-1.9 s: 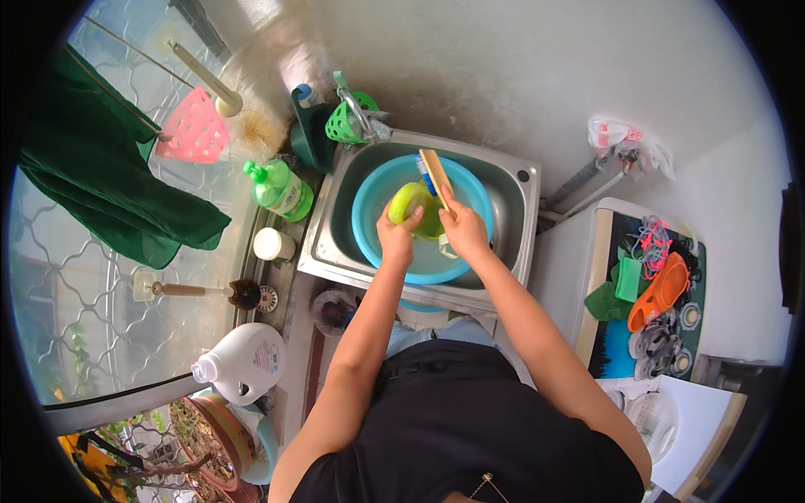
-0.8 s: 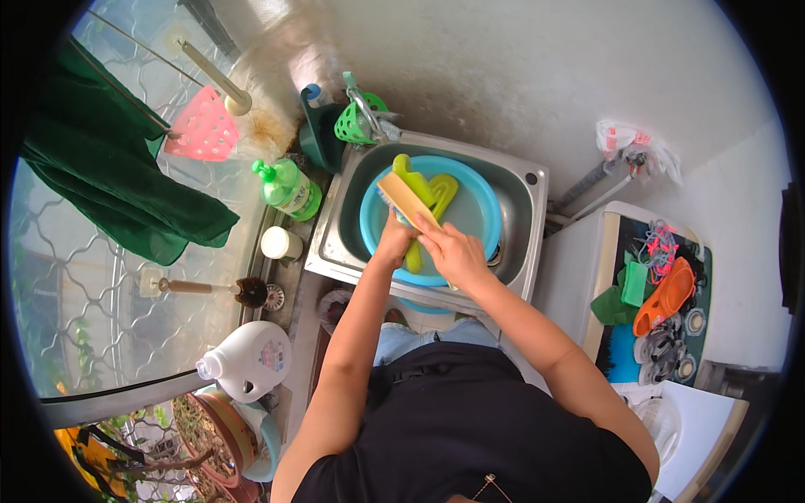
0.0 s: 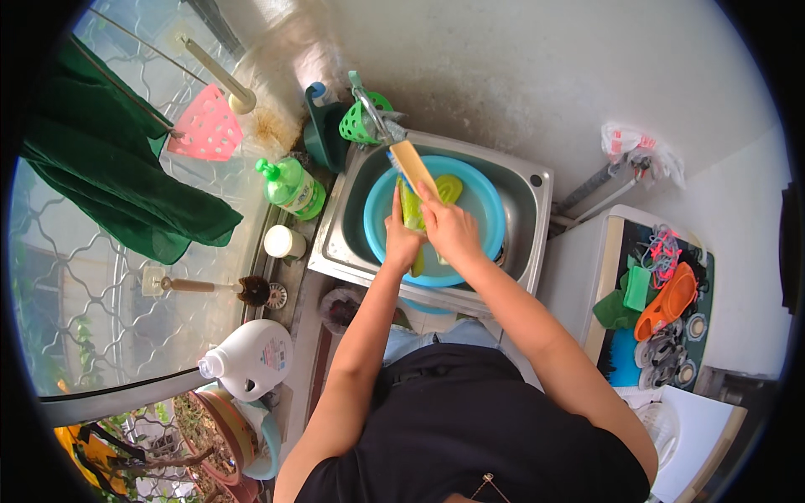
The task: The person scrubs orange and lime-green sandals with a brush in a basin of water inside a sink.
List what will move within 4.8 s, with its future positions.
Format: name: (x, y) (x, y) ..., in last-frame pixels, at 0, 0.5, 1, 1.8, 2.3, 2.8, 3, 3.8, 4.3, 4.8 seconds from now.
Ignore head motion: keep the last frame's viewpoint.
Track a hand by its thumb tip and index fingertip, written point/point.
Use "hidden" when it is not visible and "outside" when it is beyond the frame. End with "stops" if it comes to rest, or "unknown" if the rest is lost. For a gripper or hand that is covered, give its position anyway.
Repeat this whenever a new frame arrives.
wooden scrub brush with blue bristles: (416, 175) (418, 149) (372, 175) (404, 188) (396, 252) (369, 206) (369, 218) (415, 225) (472, 220) (457, 216)
lime-green sandal: (411, 211) (414, 210) (408, 247) (399, 235) (377, 237) (382, 231) (369, 225) (406, 235) (447, 239) (435, 268)
left hand: (424, 235)/(392, 190) (417, 250)/(400, 197) (409, 222)/(405, 204) (372, 217)/(368, 212) (328, 222)/(341, 217) (336, 227)/(359, 211) (332, 227)/(364, 205) (375, 214)/(405, 206) (442, 237)/(435, 226) (440, 240)/(428, 237)
right hand: (421, 209)/(417, 184) (425, 178)/(422, 161) (400, 204)/(394, 181) (413, 219)/(407, 199) (414, 270)/(400, 256) (394, 243)/(389, 229) (387, 249)/(380, 232) (430, 245)/(424, 231) (467, 233)/(481, 227) (446, 248)/(455, 235)

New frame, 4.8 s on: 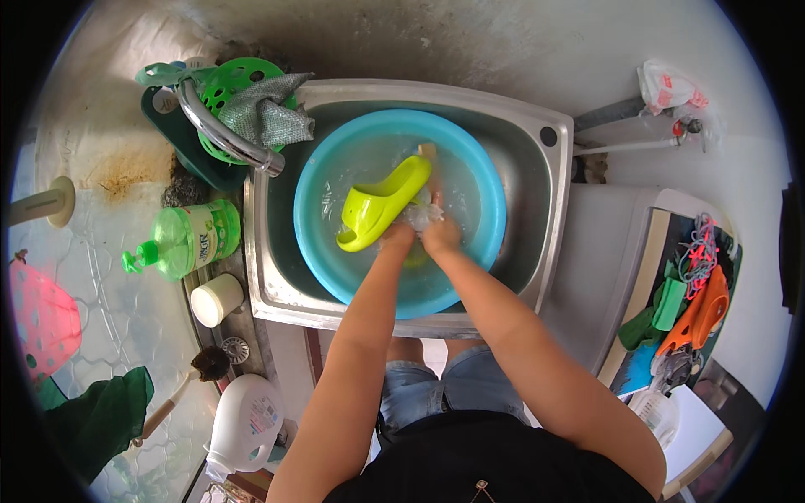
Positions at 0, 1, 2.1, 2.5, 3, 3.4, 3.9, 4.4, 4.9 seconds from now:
wooden scrub brush with blue bristles: (430, 174) (436, 194) (434, 168) (407, 164) (342, 194) (338, 199) (355, 194) (417, 178) (453, 220)
lime-green sandal: (413, 248) (376, 209) (386, 199) (406, 206) (392, 234) (393, 236) (391, 222) (404, 223) (415, 223)
left hand: (413, 212)/(396, 205) (371, 213)/(364, 202) (367, 195)/(363, 193) (385, 213)/(381, 177) (364, 188)/(368, 178) (366, 185)/(371, 178) (369, 182)/(370, 171) (403, 193)/(385, 169) (425, 239)/(384, 189)
right hand: (422, 221)/(432, 200) (436, 215)/(446, 187) (440, 174)/(450, 149) (421, 163)/(434, 127) (384, 186)/(392, 141) (391, 180)/(388, 142) (389, 187)/(409, 140) (405, 214)/(422, 179) (433, 227)/(458, 182)

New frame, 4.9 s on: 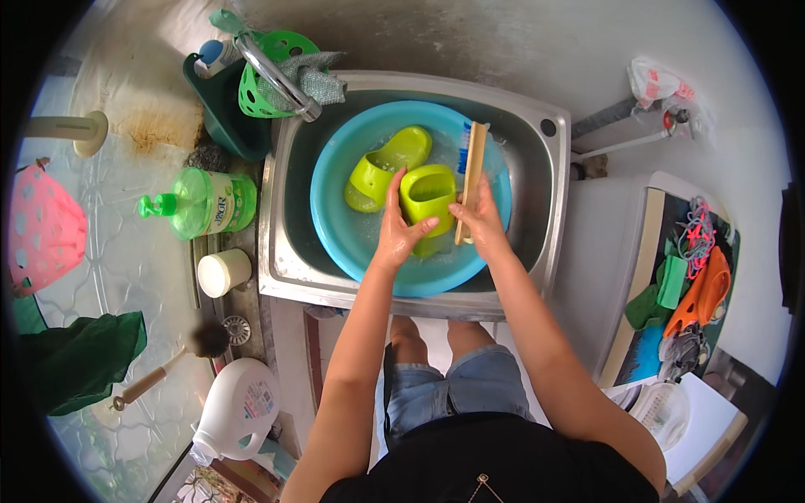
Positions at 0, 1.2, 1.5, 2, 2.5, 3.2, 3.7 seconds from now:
wooden scrub brush with blue bristles: (470, 176) (465, 193) (505, 225) (604, 320) stops
lime-green sandal: (429, 201) (399, 174) (421, 157) (500, 156) (710, 277) (710, 334) (710, 334)
lime-green sandal: (386, 167) (386, 167) (386, 167) (386, 167) (386, 167) (423, 218) (423, 212)
left hand: (439, 215)/(402, 169) (426, 198)/(364, 169) (413, 180)/(380, 133) (491, 174)/(480, 136) (572, 223)/(572, 201) (416, 182)/(401, 156) (425, 237)/(416, 216)
right hand: (446, 207)/(470, 170) (453, 227)/(465, 198) (450, 208)/(482, 157) (510, 211)/(519, 185) (682, 309)/(690, 298) (660, 318)/(671, 312) (481, 224)/(480, 213)

